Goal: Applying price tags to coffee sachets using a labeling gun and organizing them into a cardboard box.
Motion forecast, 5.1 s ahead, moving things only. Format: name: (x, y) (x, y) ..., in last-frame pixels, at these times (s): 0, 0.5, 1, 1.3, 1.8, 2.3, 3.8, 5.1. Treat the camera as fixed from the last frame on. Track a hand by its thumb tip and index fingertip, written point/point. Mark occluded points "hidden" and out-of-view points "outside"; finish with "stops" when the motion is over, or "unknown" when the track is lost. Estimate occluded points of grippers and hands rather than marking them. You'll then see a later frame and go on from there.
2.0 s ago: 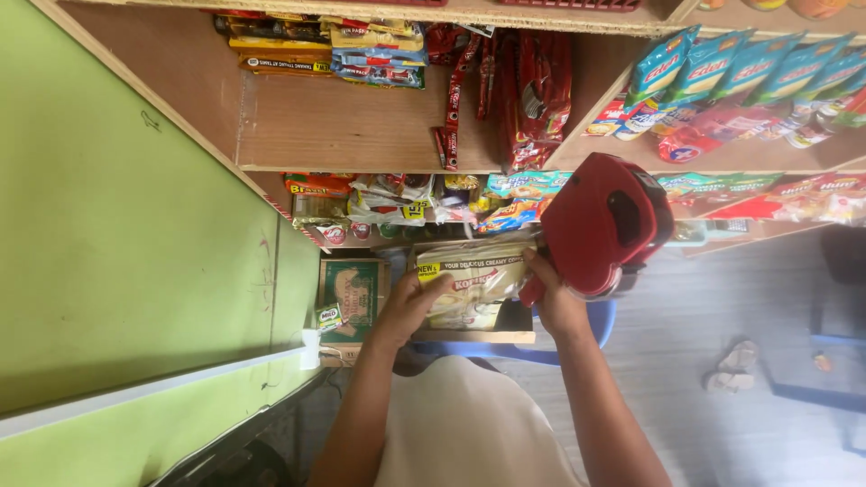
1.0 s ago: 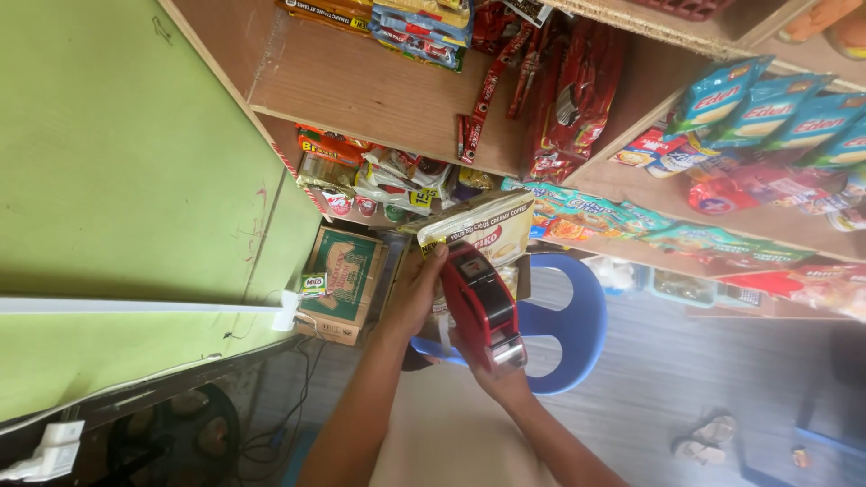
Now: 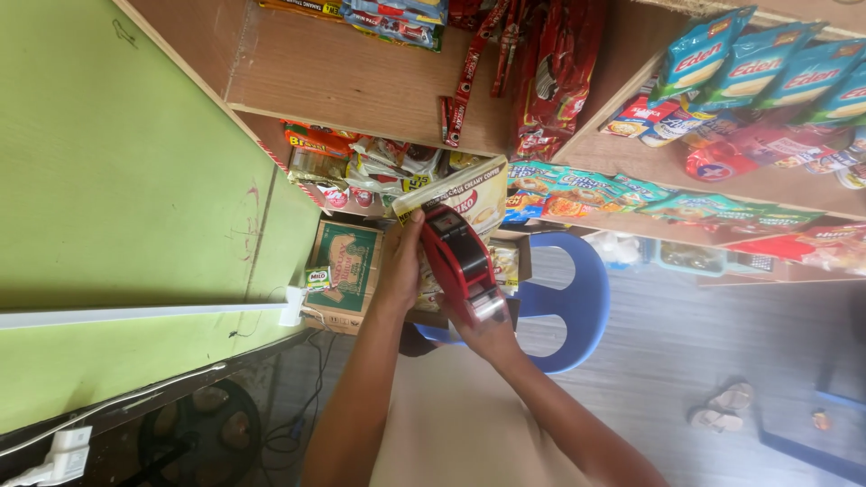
red price labeling gun: (463, 262) (460, 265) (500, 276) (544, 260) (490, 249) (479, 245) (558, 190) (468, 268)
cream Kopiko coffee sachet bundle: (464, 203) (461, 204) (450, 212) (458, 223) (462, 186) (466, 179) (450, 258) (467, 206)
left hand: (416, 213)/(438, 217) (415, 213)/(434, 211) (421, 222)/(429, 207) (411, 219)/(433, 206) (396, 209)/(424, 208) (392, 196)/(425, 180) (426, 255)/(433, 254) (418, 214)/(438, 219)
right hand: (441, 306)/(443, 290) (443, 306)/(448, 294) (466, 314)/(471, 309) (514, 327)/(496, 331) (463, 292)/(471, 273) (455, 285)/(461, 268) (496, 236)/(508, 226) (445, 307)/(451, 293)

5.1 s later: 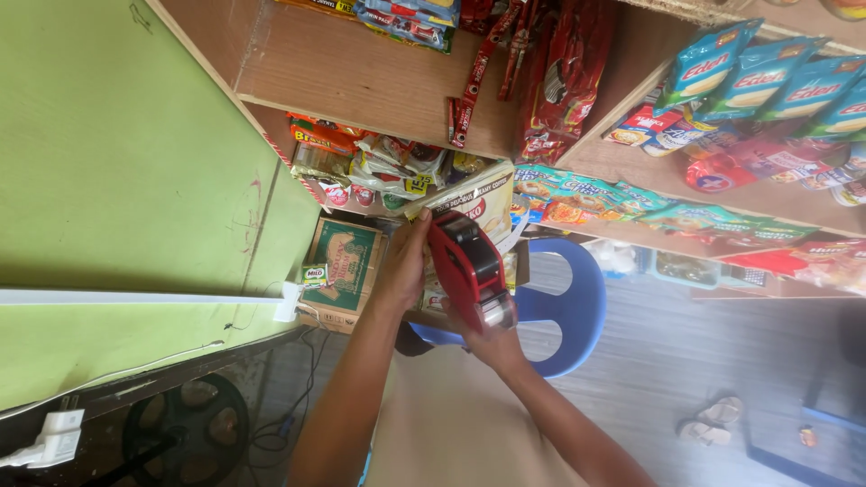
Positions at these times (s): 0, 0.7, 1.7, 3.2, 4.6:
red price labeling gun: (470, 269) (469, 267) (524, 273) (478, 295) (469, 282)
cream Kopiko coffee sachet bundle: (471, 207) (471, 205) (444, 225) (461, 230) (474, 226)
left hand: (422, 213)/(442, 219) (425, 211)/(445, 226) (418, 212)/(426, 208) (399, 230)/(432, 221) (403, 208)/(441, 204)
right hand: (445, 307)/(451, 293) (444, 308)/(450, 296) (482, 302)/(495, 288) (458, 338)/(466, 316) (447, 321)/(458, 301)

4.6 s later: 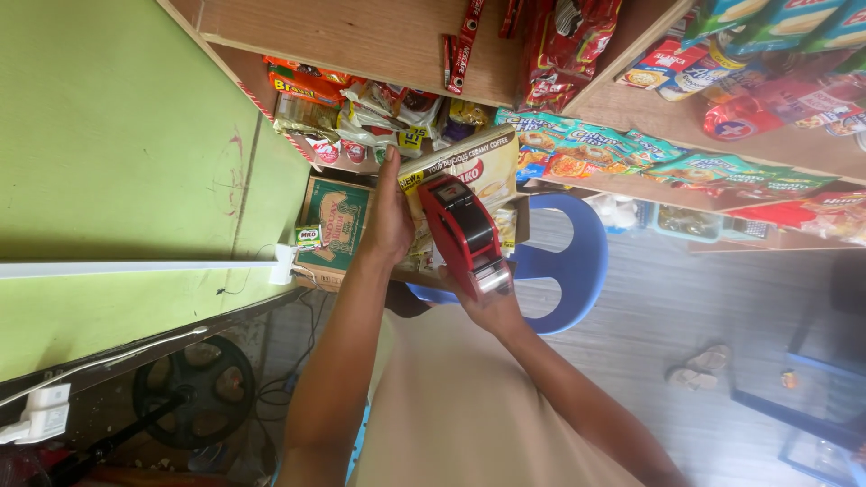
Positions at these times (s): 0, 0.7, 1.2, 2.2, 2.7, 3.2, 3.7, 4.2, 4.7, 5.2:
red price labeling gun: (463, 234) (468, 234) (466, 233) (575, 207) (567, 166) (477, 240) (470, 251) stops
cream Kopiko coffee sachet bundle: (468, 172) (470, 168) (471, 169) (449, 193) (454, 228) (457, 180) (470, 183) stops
left hand: (389, 152)/(431, 148) (440, 175)/(445, 159) (398, 153)/(435, 150) (391, 195)/(419, 170) (430, 231)/(433, 224) (396, 182)/(421, 179) (402, 183)/(440, 182) (400, 185)/(435, 189) stops
right hand: (441, 275)/(451, 254) (444, 273)/(453, 254) (445, 272)/(455, 252) (500, 237)/(516, 218) (506, 209)/(513, 203) (458, 282)/(465, 270) (445, 285)/(454, 255) (446, 284)/(456, 256) (447, 286)/(452, 276) (448, 285)/(455, 268)

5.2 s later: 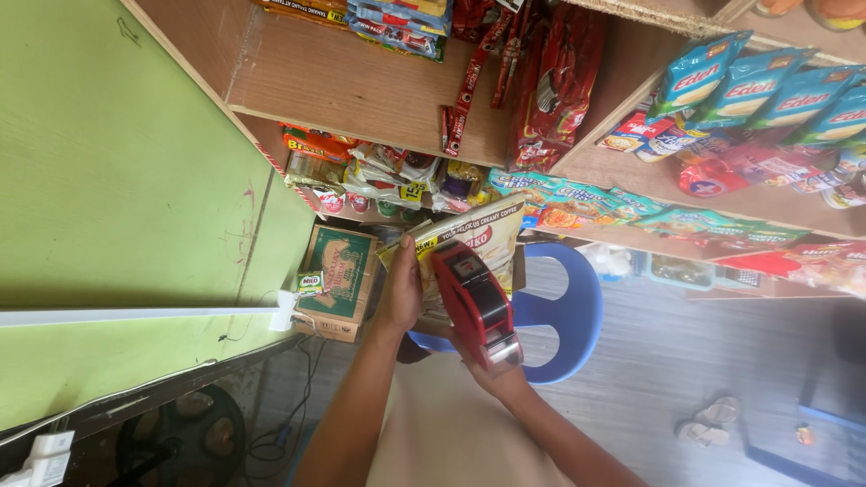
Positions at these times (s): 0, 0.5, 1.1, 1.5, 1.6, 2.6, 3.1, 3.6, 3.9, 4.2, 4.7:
red price labeling gun: (475, 303) (517, 303) (599, 252) (575, 294) (552, 303) (485, 301) (485, 301) (486, 298) (483, 301) (482, 308) (574, 267)
cream Kopiko coffee sachet bundle: (472, 237) (452, 234) (467, 273) (467, 266) (464, 266) (486, 236) (487, 235) (488, 233) (486, 236) (480, 235) (467, 253)
left hand: (406, 236)/(436, 246) (439, 240)/(443, 224) (416, 269)/(436, 259) (429, 260)/(440, 280) (430, 257)/(446, 271) (434, 236)/(455, 230) (436, 236)/(460, 234) (436, 235)/(465, 238) (429, 232)/(463, 227) (422, 229)/(456, 223) (430, 245)/(440, 234)
right hand: (450, 336)/(457, 318) (474, 327)/(487, 297) (520, 279)/(531, 269) (520, 315)/(528, 295) (503, 330)/(513, 307) (463, 338)/(466, 324) (465, 336)/(466, 320) (461, 335)/(465, 317) (463, 337)/(467, 318) (464, 340)/(467, 316) (512, 295)/(533, 277)

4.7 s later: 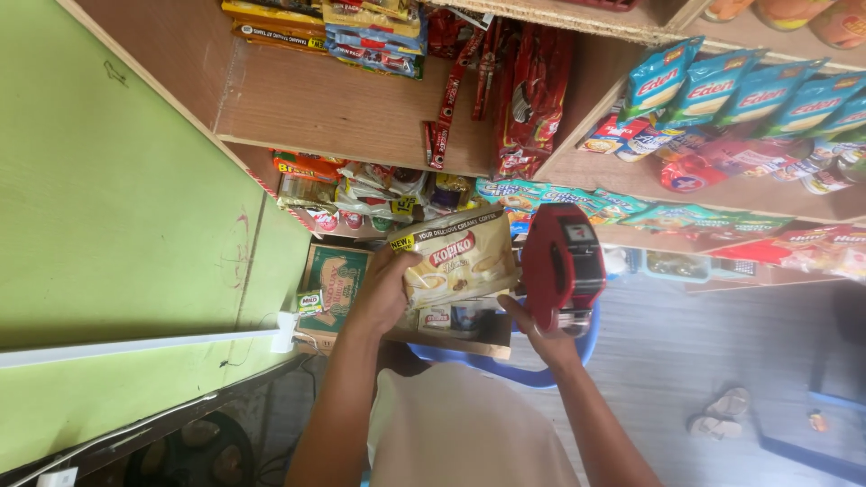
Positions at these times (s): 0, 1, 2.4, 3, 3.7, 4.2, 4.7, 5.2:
red price labeling gun: (562, 268) (544, 296) (461, 289) (469, 294) (556, 264) (559, 265) (591, 247) (514, 308)
cream Kopiko coffee sachet bundle: (455, 260) (451, 266) (461, 231) (463, 232) (448, 243) (449, 270) (466, 280) (443, 261)
left hand: (418, 255)/(427, 243) (419, 272)/(428, 284) (382, 236)/(409, 219) (389, 257)/(418, 258) (406, 245)/(422, 236) (405, 256)/(424, 252) (440, 303)/(449, 284) (412, 259)/(433, 251)
right hand: (503, 298)/(523, 280) (499, 318)/(519, 290) (443, 324)/(451, 309) (448, 332)/(454, 317) (489, 293)/(501, 280) (490, 289)/(506, 265) (515, 272)/(525, 264) (479, 335)/(492, 310)

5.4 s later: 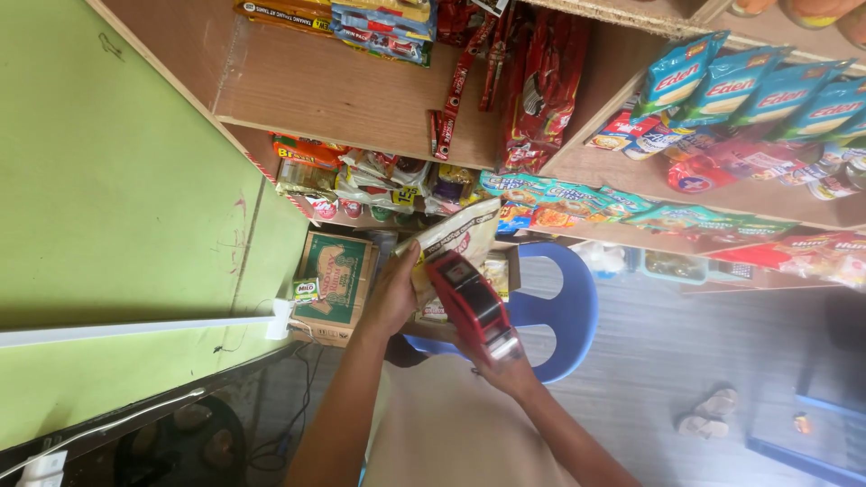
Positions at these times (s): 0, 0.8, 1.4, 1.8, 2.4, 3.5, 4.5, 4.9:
red price labeling gun: (472, 306) (472, 304) (468, 303) (489, 311) (588, 246) (468, 308) (466, 294) (466, 297)
cream Kopiko coffee sachet bundle: (457, 241) (464, 237) (462, 234) (448, 235) (453, 248) (464, 240) (472, 229) (462, 228)
left hand: (409, 244)/(437, 240) (420, 240)/(438, 261) (411, 236)/(444, 232) (422, 246)/(431, 222) (397, 251)/(427, 245) (416, 244)/(448, 241) (412, 233)/(448, 240) (402, 228)/(443, 228)
right hand: (455, 341)/(459, 316) (455, 338)/(457, 320) (448, 336)/(452, 315) (463, 331)/(475, 305) (506, 269)/(516, 263) (450, 347)/(453, 324) (444, 333)/(452, 321) (447, 337)/(455, 315)

